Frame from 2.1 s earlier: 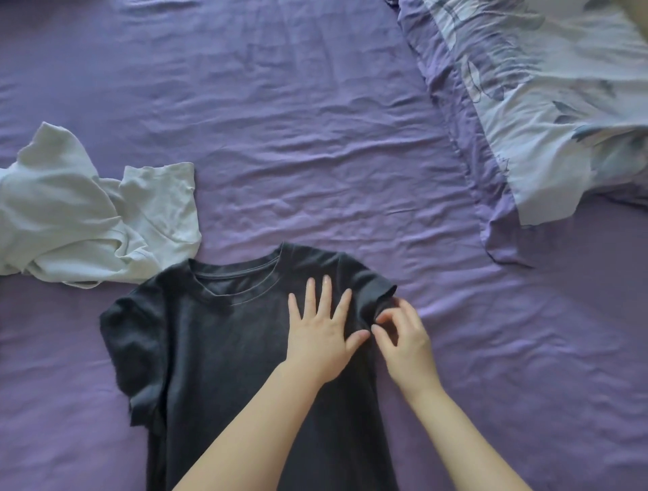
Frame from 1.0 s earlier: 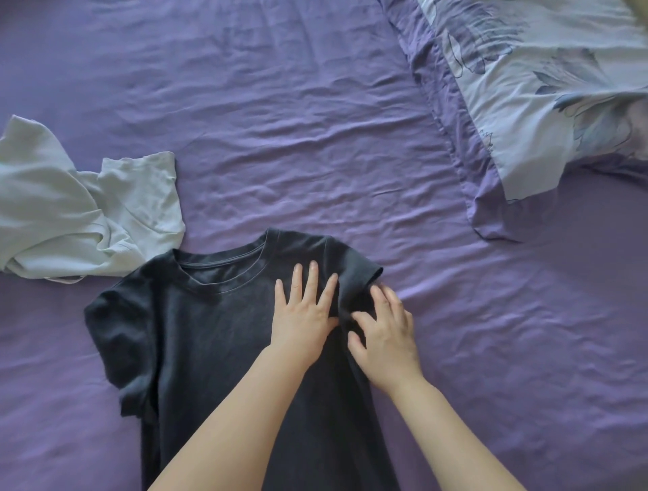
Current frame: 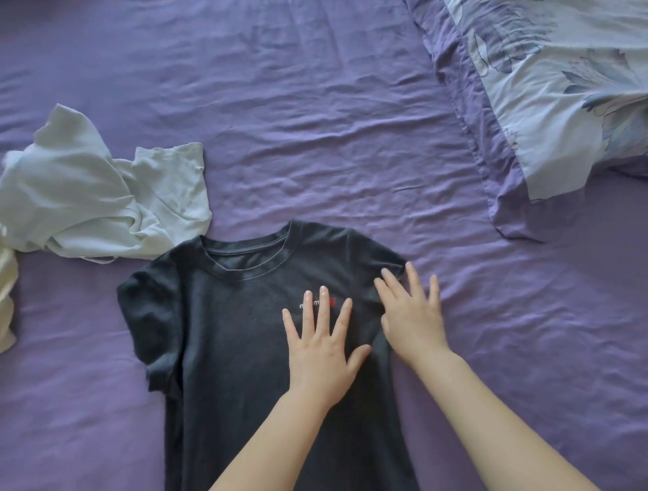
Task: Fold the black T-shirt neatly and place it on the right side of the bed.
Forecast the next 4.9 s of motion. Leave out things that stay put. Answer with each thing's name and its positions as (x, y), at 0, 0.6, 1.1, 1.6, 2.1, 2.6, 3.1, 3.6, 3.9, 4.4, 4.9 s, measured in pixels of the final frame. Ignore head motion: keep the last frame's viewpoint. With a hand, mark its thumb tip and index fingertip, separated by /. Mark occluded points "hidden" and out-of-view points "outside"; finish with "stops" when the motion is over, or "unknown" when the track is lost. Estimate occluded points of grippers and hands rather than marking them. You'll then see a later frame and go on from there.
black T-shirt: (283, 390) (298, 375) (287, 375) (292, 373) (288, 378) (287, 384) (281, 398) (276, 406) (279, 402) (271, 405) (271, 405)
left hand: (366, 340)/(345, 296) (154, 345)/(107, 332) (153, 324)/(142, 311) (90, 323)/(82, 300) (143, 380)/(135, 361) (151, 422)/(133, 419) outside outside outside outside (381, 352)/(394, 330)
right hand: (385, 309)/(376, 274) (203, 370)/(189, 331) (186, 337)/(165, 291) (194, 336)/(171, 289) (186, 338)/(162, 298) (184, 383)/(159, 357) (161, 395)/(136, 378) outside/(171, 476) outside outside (398, 490)/(386, 437)

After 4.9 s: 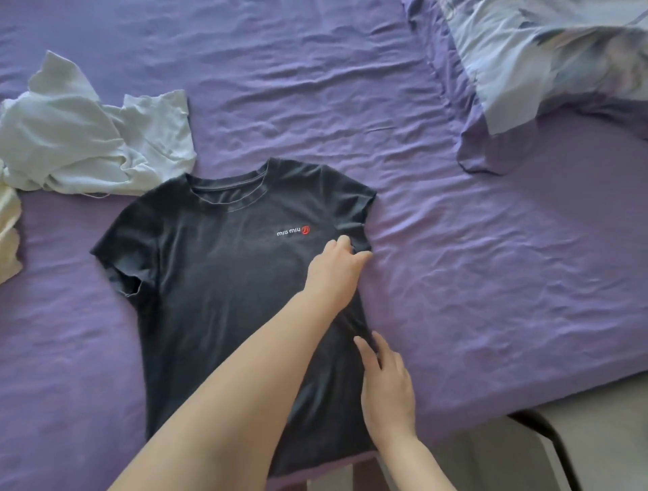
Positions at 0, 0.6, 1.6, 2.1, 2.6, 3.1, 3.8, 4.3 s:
black T-shirt: (253, 314) (253, 314) (249, 300) (250, 302) (250, 302) (257, 292) (274, 304) (274, 304)
left hand: (351, 267)/(363, 250) (323, 258)/(336, 224) (305, 191)/(299, 189) (256, 229)/(257, 206) (131, 248)/(94, 223) (124, 203)/(130, 212) (189, 262)/(167, 221) (268, 461)/(271, 402)
right hand: (366, 383)/(356, 340) (358, 296)/(361, 267) (339, 293)/(317, 267) (304, 309)/(302, 272) (198, 299)/(191, 265) (181, 255)/(168, 225) (240, 310)/(241, 279) (296, 422)/(286, 371)

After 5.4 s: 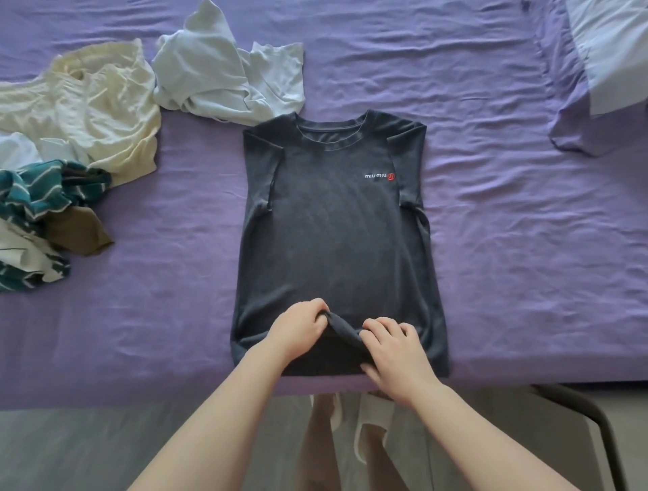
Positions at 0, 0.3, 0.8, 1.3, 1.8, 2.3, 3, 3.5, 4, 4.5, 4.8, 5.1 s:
black T-shirt: (337, 245) (336, 243) (337, 242) (335, 223) (332, 221) (332, 200) (336, 170) (332, 175) (332, 175) (332, 175) (328, 176) (309, 172)
left hand: (321, 313)/(327, 311) (335, 371)/(321, 344) (327, 349)/(322, 346) (323, 291)/(307, 284) (283, 276)/(285, 259) (252, 194)/(263, 201) (264, 115)/(260, 130) (331, 156)/(327, 145) (381, 203)/(380, 178) (396, 185)/(398, 166) (393, 142)/(391, 144) (349, 100)/(353, 118)
right hand: (367, 379)/(369, 347) (379, 375)/(373, 350) (363, 386)/(371, 358) (386, 278)/(383, 266) (397, 237)/(384, 216) (416, 173)/(411, 170) (398, 116)/(401, 117) (347, 143)/(350, 134) (381, 134)/(388, 104) (408, 172)/(423, 138) (397, 181)/(418, 141) (326, 177)/(343, 115)

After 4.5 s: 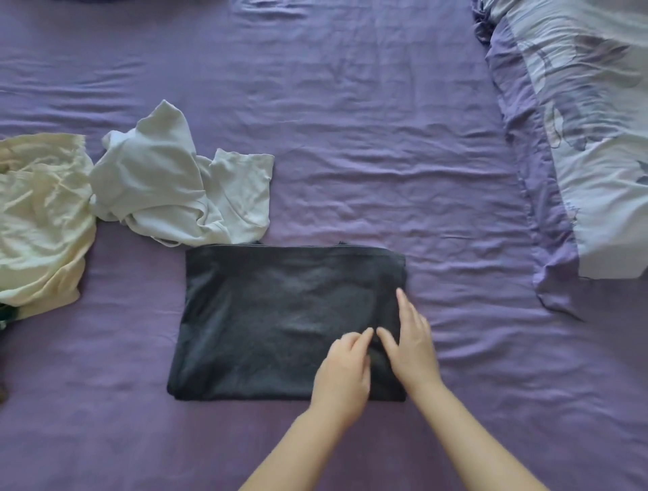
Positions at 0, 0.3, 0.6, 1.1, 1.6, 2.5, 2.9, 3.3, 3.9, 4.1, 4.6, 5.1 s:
black T-shirt: (292, 322) (288, 323) (263, 327) (261, 320) (246, 319) (243, 321) (248, 317) (342, 279) (437, 265) (435, 266) (433, 257) (433, 257)
left hand: (366, 353)/(369, 323) (364, 304)/(363, 294) (313, 261)/(319, 273) (268, 264)/(264, 254) (191, 267)/(190, 264) (206, 307)/(183, 289) (212, 298)/(207, 291) (305, 255)/(307, 224) (426, 273)/(384, 225) (417, 273)/(383, 225) (422, 304)/(417, 263) (298, 279)/(297, 247)
right hand: (381, 328)/(399, 289) (366, 351)/(393, 306) (278, 359)/(301, 300) (261, 372)/(247, 348) (189, 391)/(170, 377) (261, 317)/(297, 282) (278, 307)/(281, 281) (380, 254)/(378, 231) (473, 267)/(490, 241) (472, 268)/(487, 238) (420, 294)/(427, 261) (338, 272)/(343, 246)

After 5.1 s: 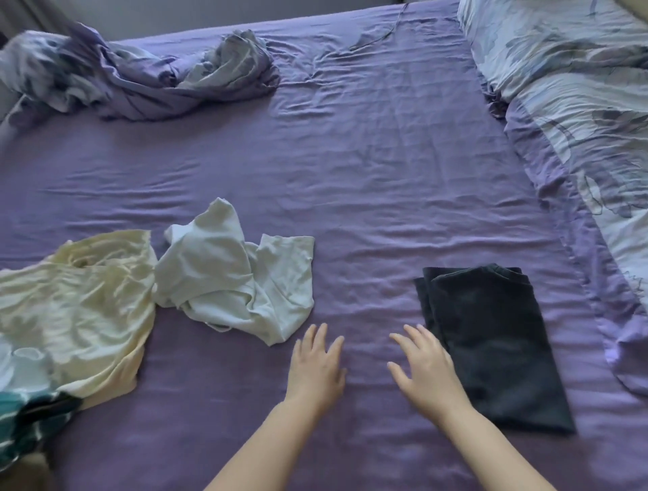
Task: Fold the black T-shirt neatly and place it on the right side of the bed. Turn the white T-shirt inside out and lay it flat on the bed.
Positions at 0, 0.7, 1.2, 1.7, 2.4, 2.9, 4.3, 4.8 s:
white T-shirt: (235, 276) (233, 277) (179, 274) outside hidden hidden hidden hidden
left hand: (344, 362)/(340, 327) (201, 343)/(217, 322) (101, 244)/(110, 247) unknown
right hand: (386, 357)/(388, 327) (273, 331)/(276, 324) (154, 218)/(149, 226) unknown

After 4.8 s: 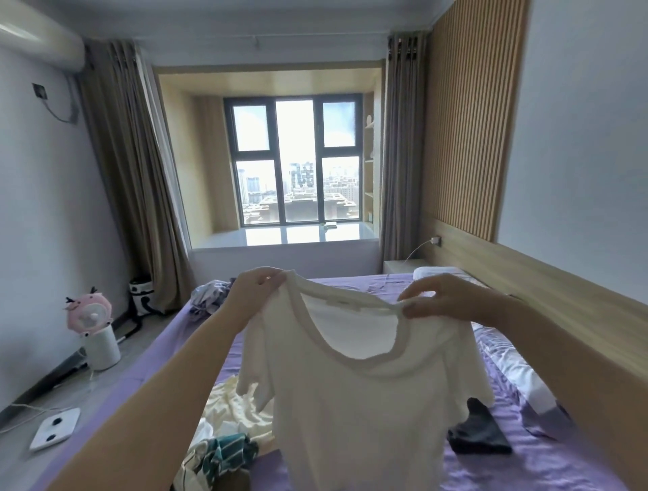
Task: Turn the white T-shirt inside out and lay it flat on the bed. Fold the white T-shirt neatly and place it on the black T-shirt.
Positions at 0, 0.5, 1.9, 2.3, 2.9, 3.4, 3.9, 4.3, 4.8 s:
white T-shirt: (362, 400) (356, 394) (380, 459) (376, 445) (362, 455) (370, 458) (376, 459) (372, 469) (365, 472)
left hand: (285, 273)/(288, 274) (287, 281)/(281, 285) (331, 389)/(325, 392) (325, 391)/(321, 395) (326, 401)/(322, 407) (375, 412)/(385, 404) (391, 408)/(393, 411) (395, 419)/(396, 405) (333, 449)/(334, 426)
right hand: (401, 311)/(395, 303) (399, 269)/(398, 279) (404, 392)/(412, 397) (392, 387)/(398, 393) (379, 402)/(384, 409) (400, 428)/(405, 428) (418, 428)/(426, 425) (432, 444)/(424, 427) (373, 458)/(366, 440)

